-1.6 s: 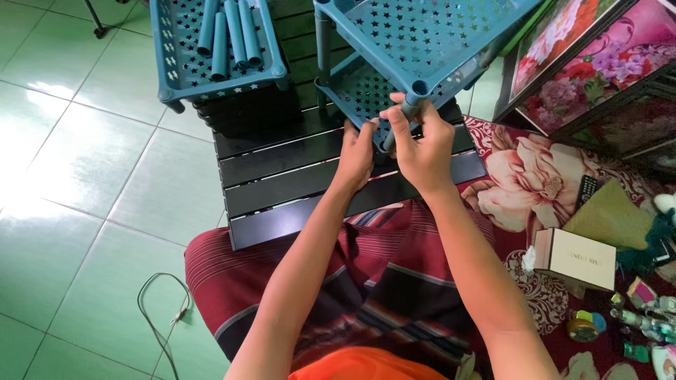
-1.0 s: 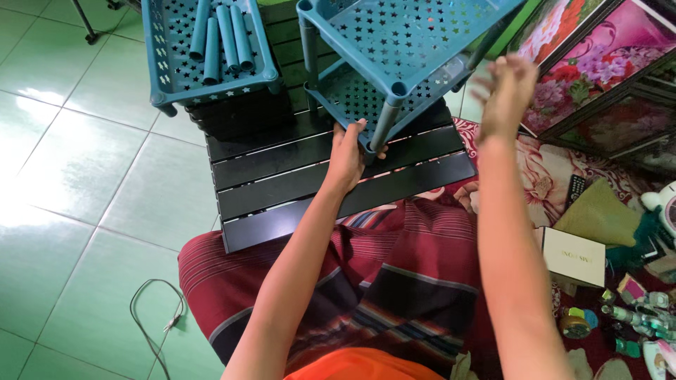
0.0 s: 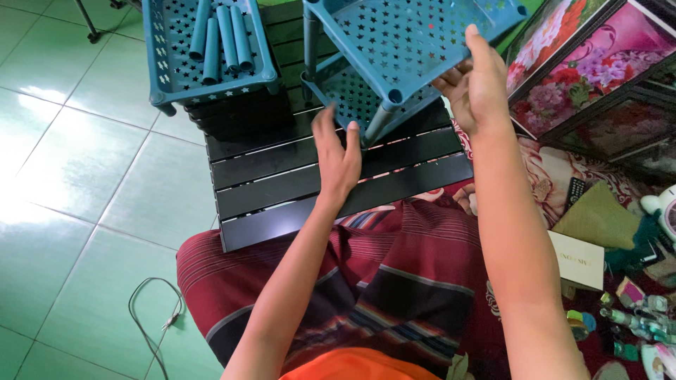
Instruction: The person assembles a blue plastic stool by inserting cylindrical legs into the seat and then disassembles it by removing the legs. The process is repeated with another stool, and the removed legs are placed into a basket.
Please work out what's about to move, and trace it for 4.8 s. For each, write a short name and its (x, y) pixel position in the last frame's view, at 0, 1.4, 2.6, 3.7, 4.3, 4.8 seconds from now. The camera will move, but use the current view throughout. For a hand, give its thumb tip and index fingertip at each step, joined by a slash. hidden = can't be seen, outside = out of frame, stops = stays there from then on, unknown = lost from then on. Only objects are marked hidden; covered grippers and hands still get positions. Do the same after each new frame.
blue perforated plastic tray with legs: (414, 38) (403, 37) (402, 44) (420, 24) stops
blue perforated plastic tray: (357, 99) (386, 108) (382, 109) (376, 88) stops
blue cylindrical plastic leg: (311, 42) (328, 88) (334, 102) (345, 72) (342, 78) (346, 74)
left hand: (353, 123)/(330, 101) (346, 94)/(321, 65) (351, 96)/(336, 77) (339, 108)/(314, 87) (387, 142)/(394, 119) (379, 148)/(395, 124)
right hand: (477, 30)/(455, 33) (500, 12)/(448, 26) (498, 1)/(450, 30) (501, 14)/(467, 25) (502, 14)/(469, 22) (512, 8)/(483, 19)

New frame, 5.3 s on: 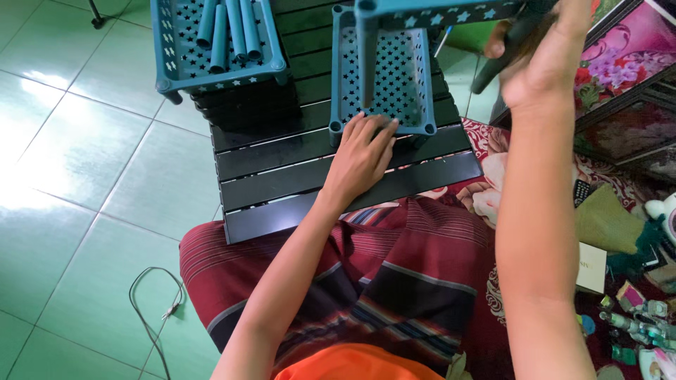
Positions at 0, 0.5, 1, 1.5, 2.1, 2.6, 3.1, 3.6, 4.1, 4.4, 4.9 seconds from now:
blue perforated plastic tray with legs: (444, 11) (406, 24) (356, 42) (358, 43) (386, 52) (381, 48) (348, 41) (358, 44) (376, 37) (382, 45) (363, 50)
blue cylindrical plastic leg: (367, 63) (411, 68) (428, 76) (442, 82) (410, 84) (396, 93) (385, 69) (381, 88) (401, 57) (385, 53) (388, 67)
blue cylindrical plastic leg: hidden hidden hidden hidden (514, 26) (509, 28) (491, 33) (492, 43) (508, 29) (507, 35) hidden
left hand: (391, 143)/(395, 122) (366, 109)/(344, 72) (395, 121)/(391, 95) (352, 84)/(346, 61) (346, 84)/(357, 72) (324, 84)/(339, 78) (329, 79)/(337, 77) (336, 82)/(341, 78) (341, 80)/(353, 75) (334, 76)/(347, 70) (335, 75)/(344, 69)
right hand: outside/(532, 5) (460, 28)/(475, 7) (347, 97)/(375, 19) (497, 103)/(542, 74) (408, 42)/(412, 72) (369, 88)/(385, 115) (400, 32)/(395, 45) (399, 18)/(421, 60) (361, 31)/(373, 60) (344, 51)/(367, 71) (372, 38)/(411, 45)

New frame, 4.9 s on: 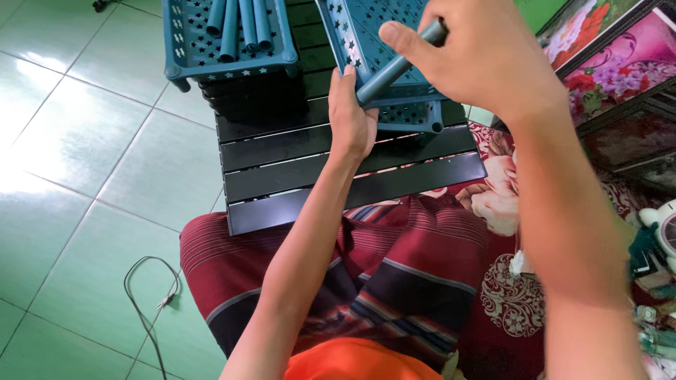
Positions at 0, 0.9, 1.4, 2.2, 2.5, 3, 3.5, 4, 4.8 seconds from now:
blue perforated plastic tray with legs: (378, 44) (382, 41) (382, 47) (418, 49) (396, 49) (391, 51) (413, 69) (407, 8) (396, 7)
blue cylindrical plastic leg: (399, 63) (398, 69) (397, 68) (305, 19) outside (213, 24) stops
blue cylindrical plastic leg: hidden hidden (533, 42) (517, 54) (507, 53) (512, 53) (549, 67) (486, 90) (425, 52)
left hand: (348, 69)/(358, 63) (348, 73)/(359, 62) (337, 77)/(350, 69) (339, 81)/(356, 79) (341, 95)/(353, 88) (332, 84)/(353, 78) (321, 72)/(347, 75) (405, 75)/(414, 70) (375, 64)/(384, 55)
right hand: (394, 32)/(432, 41) (400, 52)/(417, 54) (411, 67)/(414, 52) (303, 24)/outside outside (411, 64)/(416, 60) (519, 81)/(507, 81) (463, 83)/(455, 86) (430, 43)/(428, 35)

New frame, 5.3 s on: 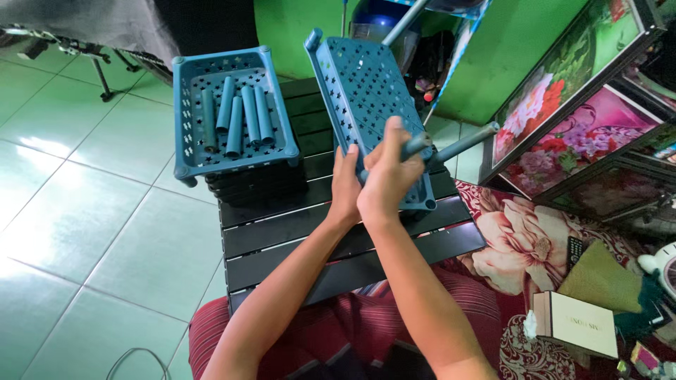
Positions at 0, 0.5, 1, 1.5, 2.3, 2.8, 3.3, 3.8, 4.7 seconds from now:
blue perforated plastic tray with legs: (368, 100) (355, 95) (345, 97) (355, 93) (352, 87) (364, 89) (366, 95) (366, 100) (367, 107)
blue cylindrical plastic leg: (399, 154) (379, 145) (367, 165) (372, 173) (375, 175) (389, 181) (378, 180) stops
left hand: (352, 147)/(365, 139) (340, 139)/(351, 138) (336, 144)/(347, 135) (334, 143)/(347, 136) (336, 142)/(341, 135) (342, 146)/(349, 138) (342, 147)/(356, 143) (342, 145)/(354, 138) (341, 144)/(355, 133)
right hand: (397, 120)/(387, 156) (371, 118)/(376, 148) (357, 162)/(405, 148) (368, 189)/(389, 169) (364, 188)/(387, 180) (373, 175)/(401, 203) (378, 192)/(390, 179) (374, 183)/(389, 201) (394, 192)/(399, 178)

